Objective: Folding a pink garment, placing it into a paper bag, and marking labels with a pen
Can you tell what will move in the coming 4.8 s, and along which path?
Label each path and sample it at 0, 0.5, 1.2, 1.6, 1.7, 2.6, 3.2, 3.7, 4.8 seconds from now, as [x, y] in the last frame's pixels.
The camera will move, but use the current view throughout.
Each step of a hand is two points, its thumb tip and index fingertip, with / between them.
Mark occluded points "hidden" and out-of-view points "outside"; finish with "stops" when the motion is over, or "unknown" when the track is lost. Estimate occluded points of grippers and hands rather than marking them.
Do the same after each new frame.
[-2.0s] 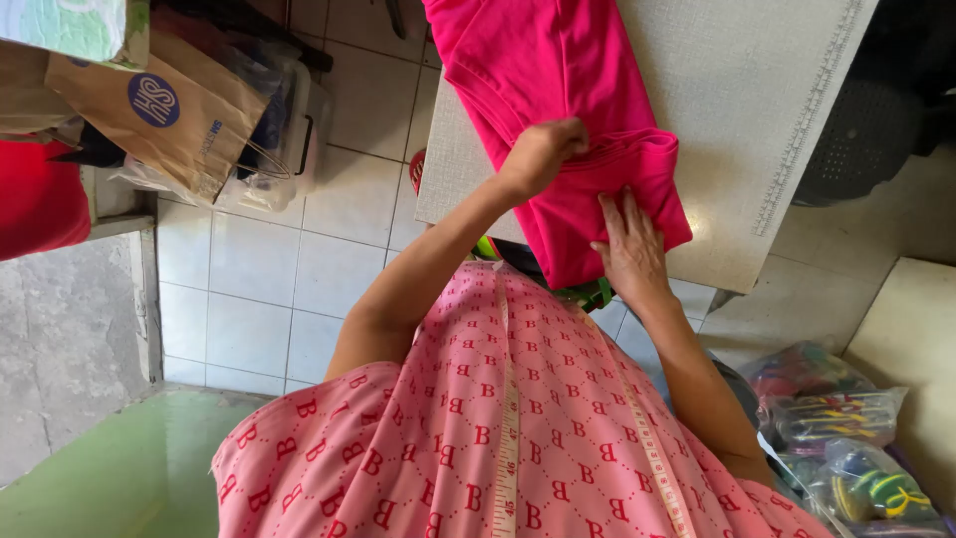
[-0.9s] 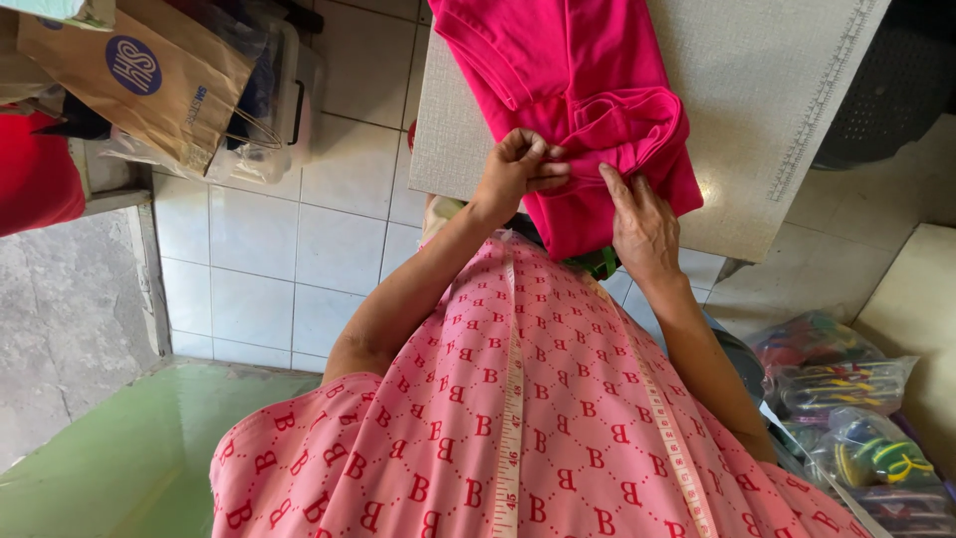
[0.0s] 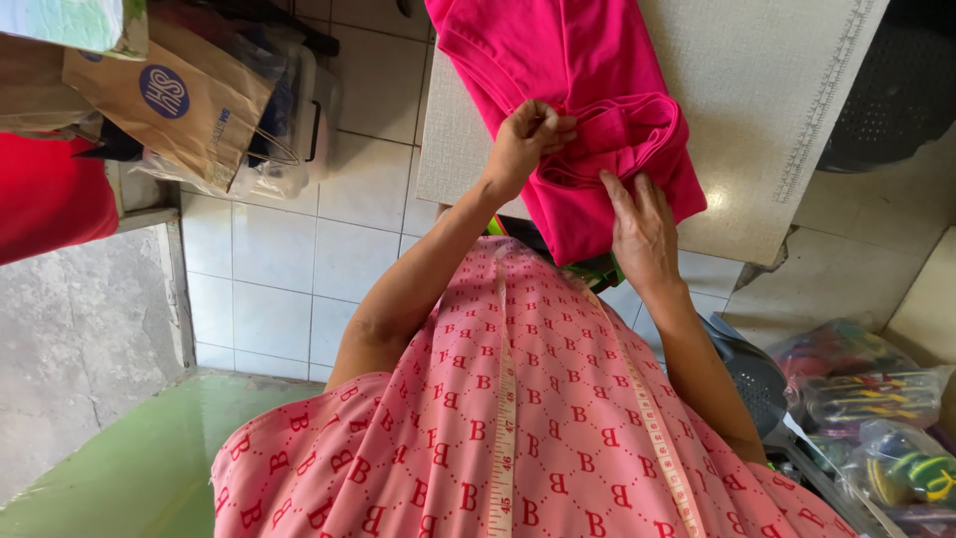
pink garment: [574, 93] [557, 81] [516, 52] [516, 52] [516, 52] [552, 62] [559, 67] [553, 64] [549, 73]
red thread snips: hidden hidden outside outside outside [632, 215] [643, 142] [631, 165] [637, 150]
left hand: [561, 118]/[564, 117] [571, 136]/[568, 126] outside outside [54, 14]/[52, 10] [567, 134]/[584, 125] [567, 150]/[575, 145] [603, 121]/[625, 102] [574, 184]/[575, 188]
right hand: [625, 206]/[604, 170] [616, 195]/[615, 165] [452, 129]/[443, 99] [357, 131]/[333, 95] [345, 132]/[329, 102] [632, 224]/[640, 204] [645, 153]/[644, 127] [635, 180]/[631, 166] [615, 155]/[634, 155]

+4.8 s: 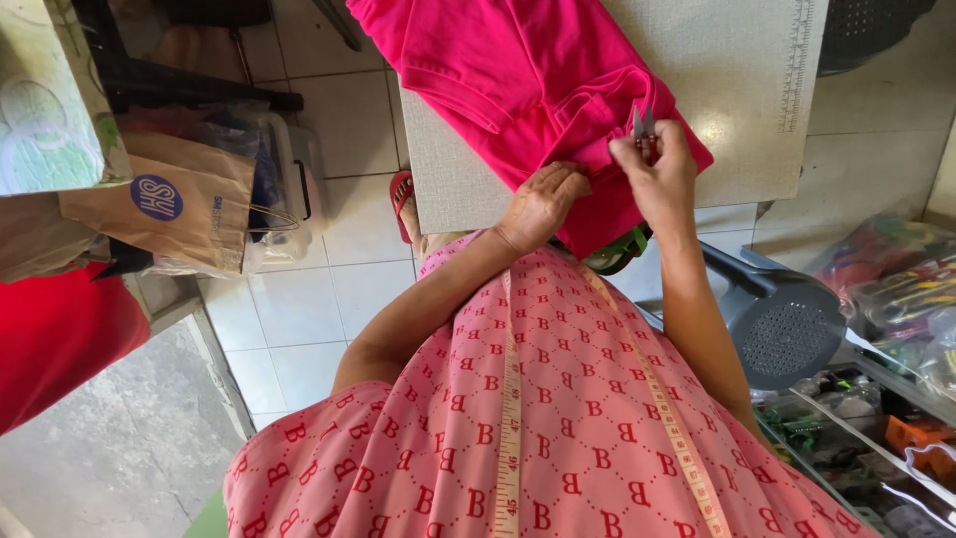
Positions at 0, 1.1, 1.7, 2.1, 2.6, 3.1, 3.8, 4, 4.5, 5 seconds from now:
red thread snips: [644, 134] [639, 155] [633, 156] [629, 157] [640, 146] [616, 150] [585, 143] [583, 140] [623, 139] [514, 182]
left hand: [586, 181]/[586, 184] [532, 126]/[528, 132] [525, 161]/[522, 169] [546, 133]/[541, 133] [570, 154]/[575, 160] [562, 124]/[561, 127] [558, 132]/[563, 134] [559, 137]/[562, 135] [305, 220]/[281, 201] [546, 220]/[537, 157]
right hand: [618, 141]/[637, 135] [618, 167]/[628, 152] [616, 167]/[626, 152] [614, 170]/[623, 154] [619, 145]/[628, 132] [596, 160]/[603, 146] [580, 146]/[589, 146] [580, 145]/[590, 145] [620, 137]/[615, 126] [523, 176]/[530, 162]

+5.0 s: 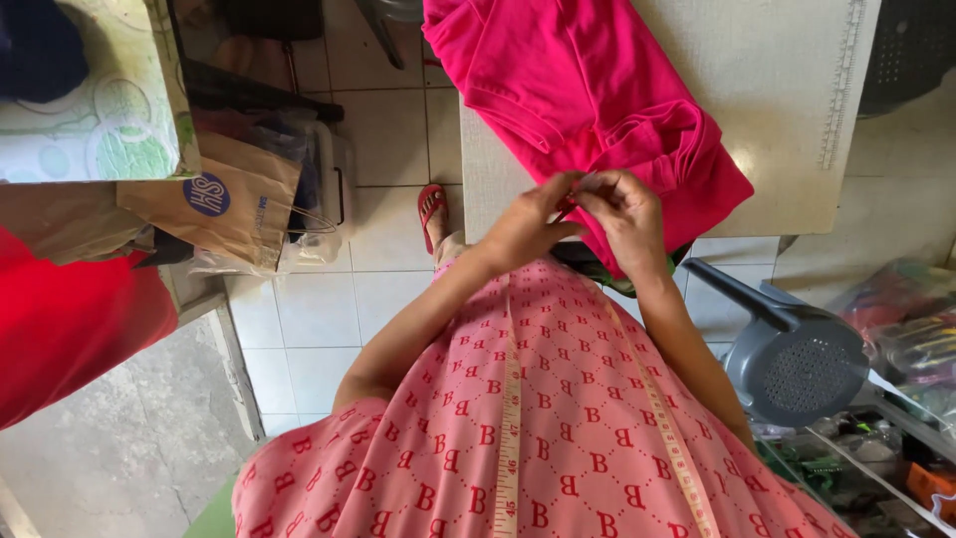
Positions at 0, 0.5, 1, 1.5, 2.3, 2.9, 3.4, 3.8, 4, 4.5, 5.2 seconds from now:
pink garment: [590, 102] [583, 102] [564, 86] [563, 89] [567, 92] [566, 95] [556, 99] [560, 96] [560, 99] [560, 97] [553, 77]
red thread snips: [572, 197] [627, 141] [558, 119] [603, 108] [613, 126] [612, 125] [600, 128] [598, 128] [578, 144] [555, 151] [555, 128]
left hand: [592, 236]/[588, 177] [524, 134]/[530, 120] [512, 139]/[513, 128] [544, 138]/[544, 124] [550, 129]/[550, 127] [557, 144]/[554, 135] [543, 141]/[543, 133] [545, 142]/[541, 143] [542, 143]/[539, 143] [544, 147]/[538, 147] [455, 129]/[436, 124]
right hand: [574, 193]/[583, 180] [588, 147]/[602, 138] [541, 130]/[560, 116] [579, 122]/[582, 115] [585, 125]/[592, 119] [584, 125]/[593, 119] [574, 129]/[579, 121] [574, 134]/[591, 120] [563, 154]/[571, 142] [557, 158]/[563, 158] [538, 149]/[548, 108]

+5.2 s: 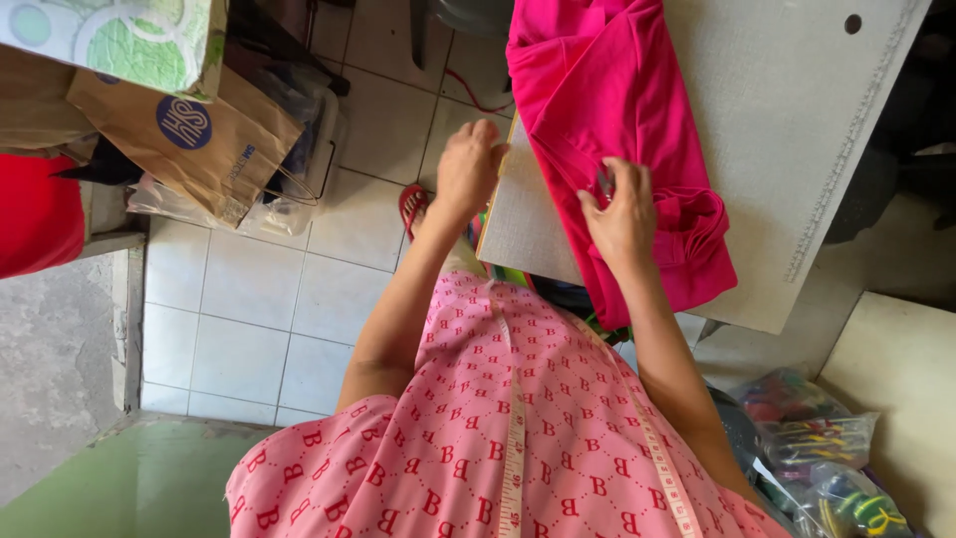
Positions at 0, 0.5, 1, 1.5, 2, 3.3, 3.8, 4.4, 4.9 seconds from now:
pink garment: [620, 138] [639, 112] [632, 137] [646, 144] [632, 145] [632, 147] [629, 141] [633, 140] [642, 141]
red thread snips: [606, 182] [667, 194] [726, 206] [702, 173] [674, 182] [719, 178] [628, 165] [682, 247] [618, 195]
left hand: [508, 152]/[492, 141] [683, 157]/[699, 131] [601, 144]/[593, 122] [680, 126]/[668, 119] [601, 172]/[604, 158] [595, 129]/[589, 105] [528, 114]/[535, 92] [560, 113]/[556, 76] [556, 112]/[571, 102]
right hand: [583, 195]/[607, 163] [700, 192]/[698, 182] [703, 199]/[725, 187] [654, 174]/[694, 159] [645, 180]/[663, 182] [685, 165]/[701, 174] [600, 155]/[623, 138] [661, 238]/[678, 232] [611, 197]/[623, 172]

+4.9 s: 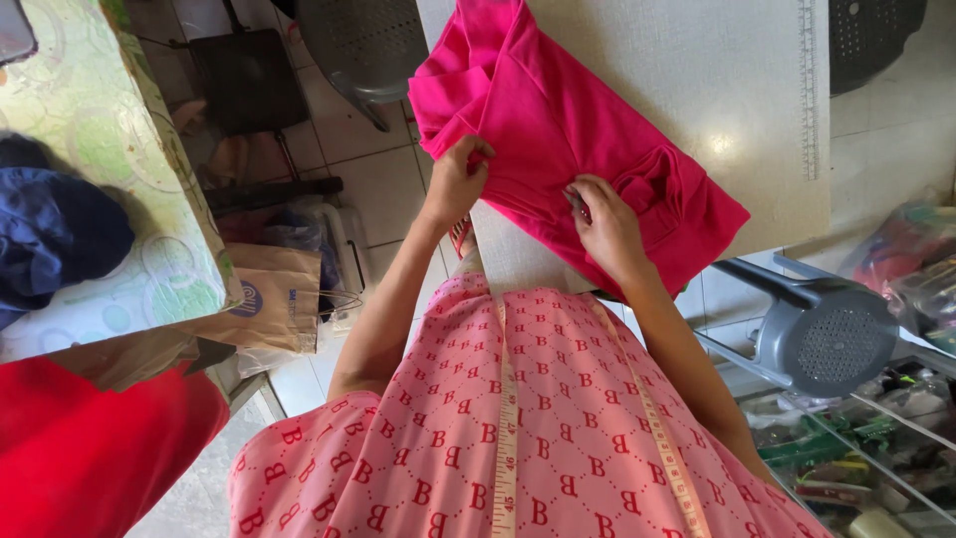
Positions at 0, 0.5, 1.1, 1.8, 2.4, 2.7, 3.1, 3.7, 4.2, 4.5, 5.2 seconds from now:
pink garment: [571, 154] [572, 148] [565, 150] [565, 152] [575, 152] [575, 152] [573, 155] [575, 154] [549, 134] [523, 104] [510, 103]
red thread snips: [578, 206] [661, 143] [686, 126] [730, 98] [651, 170] [677, 195] [731, 275] [713, 277] [667, 147] [513, 100] [655, 158]
left hand: [486, 166]/[493, 151] [547, 80]/[553, 41] [575, 52]/[571, 33] [564, 37]/[571, 35] [560, 38]/[561, 34] [608, 50]/[596, 7] [608, 93]/[599, 69] [626, 304]/[659, 215] [593, 251]/[578, 182] [472, 163]/[506, 149] [403, 343]/[401, 335]
right hand: [573, 209]/[570, 187] [636, 152]/[646, 132] [655, 131]/[665, 110] [697, 102]/[713, 83] [623, 166]/[632, 171] [653, 192]/[656, 188] [706, 253]/[728, 257] [678, 265]/[695, 266] [599, 149]/[630, 120] [503, 118]/[492, 90] [662, 169]/[658, 156]

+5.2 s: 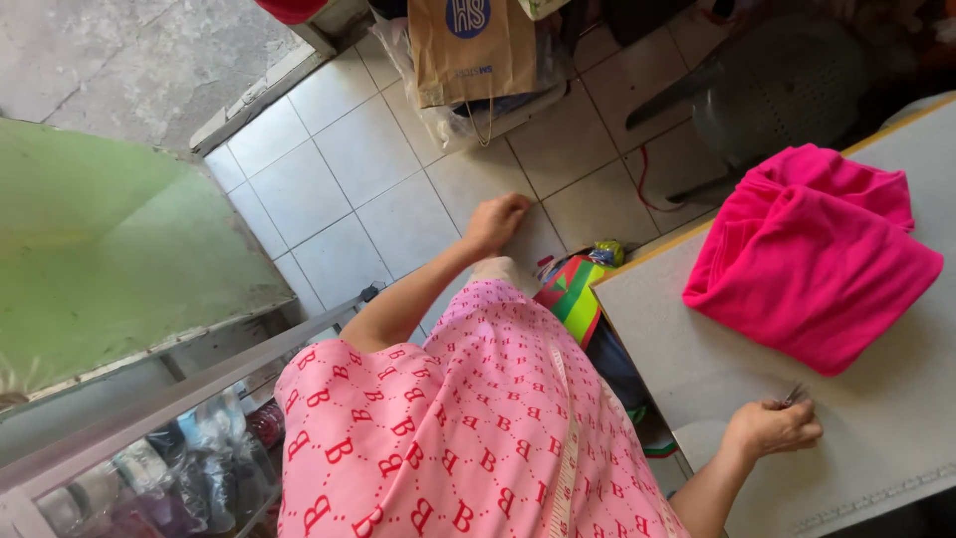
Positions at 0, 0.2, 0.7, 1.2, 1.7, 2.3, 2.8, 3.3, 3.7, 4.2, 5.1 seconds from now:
brown paper bag with blue logo: [471, 37] [471, 37] [471, 37] [472, 16] [471, 32] outside [524, 107] [528, 156] [570, 159] [581, 173] [609, 139]
left hand: [522, 212]/[528, 208] [480, 188]/[477, 188] [488, 128]/[489, 124] [478, 106]/[491, 102] [467, 125]/[468, 122] [474, 34]/[480, 34] [506, 61]/[515, 50] [575, 172]/[590, 170] [588, 200]/[601, 197] [600, 69]/[619, 72] outside/[637, 2]
right hand: [783, 411]/[798, 404] [764, 400]/[807, 401] [618, 252]/[643, 246] [614, 222]/[638, 218] [615, 223]/[643, 224] [638, 263]/[661, 243] [526, 142]/[527, 116] [576, 215]/[561, 204] [570, 210]/[575, 196] [522, 166]/[539, 154] [801, 257]/[883, 159]

